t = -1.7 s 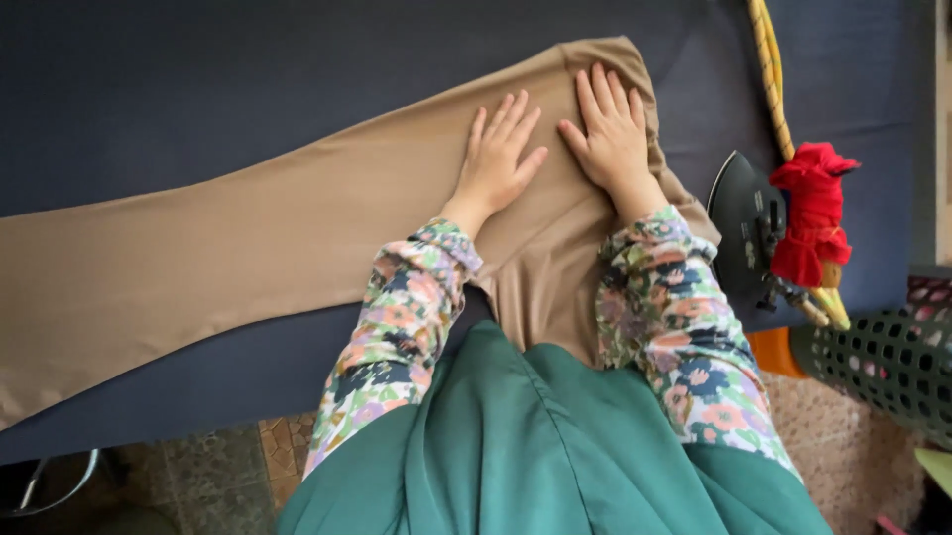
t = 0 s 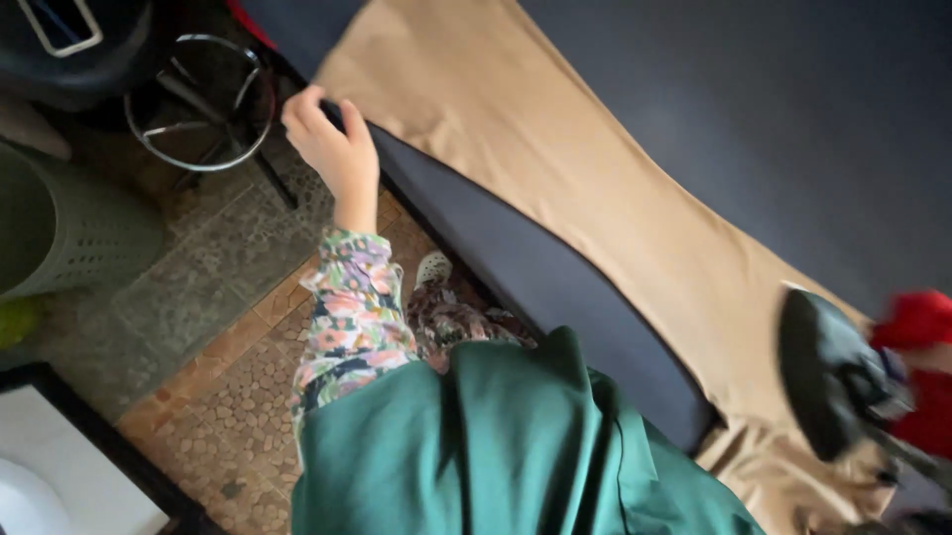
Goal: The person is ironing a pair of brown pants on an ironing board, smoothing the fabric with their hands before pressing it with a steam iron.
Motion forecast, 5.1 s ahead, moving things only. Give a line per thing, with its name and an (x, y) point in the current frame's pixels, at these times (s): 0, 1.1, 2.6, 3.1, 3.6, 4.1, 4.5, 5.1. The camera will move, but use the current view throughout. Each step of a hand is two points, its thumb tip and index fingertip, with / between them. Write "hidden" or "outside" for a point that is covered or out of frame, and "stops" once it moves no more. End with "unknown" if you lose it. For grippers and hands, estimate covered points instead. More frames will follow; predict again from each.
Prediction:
black steam iron with red cloth-wrapped handle: hidden (398, 3) (510, 134) (630, 114) (742, 213) (751, 320) (680, 367) (704, 361)
brown flared pants: (669, 256) (478, 137) (566, 139) (633, 268) (576, 276) stops
left hand: (352, 104)/(332, 96) (184, 113)/(200, 110) (320, 92)/(324, 99) (298, 82)/(301, 88) (305, 51)/(301, 51) (377, 226)/(343, 215) (377, 247)/(360, 244) (401, 218)/(388, 209)

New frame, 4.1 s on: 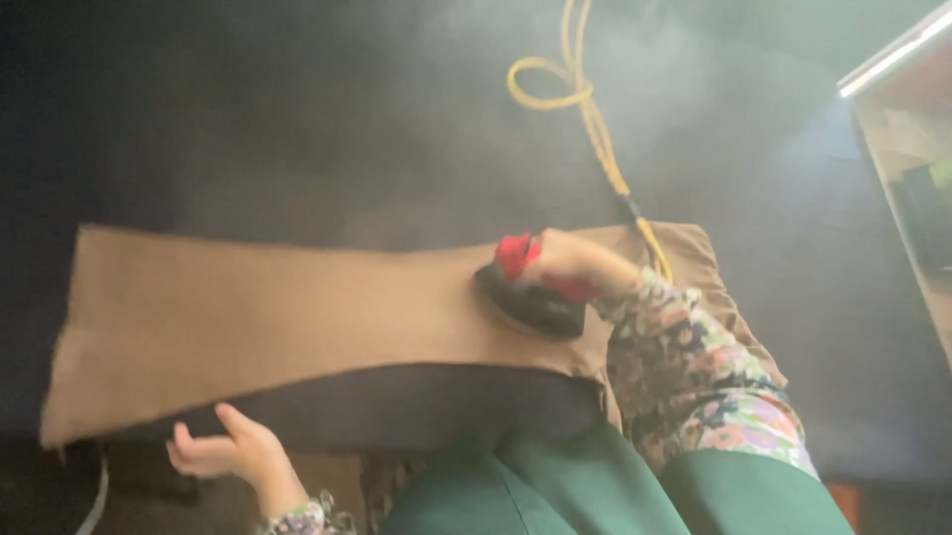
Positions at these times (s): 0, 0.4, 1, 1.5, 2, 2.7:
black steam iron with red cloth-wrapped handle: (535, 288) (529, 346) (548, 325) (623, 229) (647, 267) (874, 270)
left hand: (218, 411)/(179, 429) (231, 427)/(210, 441) (242, 381)/(218, 390) (206, 335)/(178, 341) (191, 338)/(166, 345) (189, 336)/(168, 344)
right hand: (521, 277)/(526, 274) (510, 344)/(525, 341) (527, 321)/(537, 319) (611, 218)/(637, 221) (644, 260)/(667, 251) (896, 243)/(908, 238)

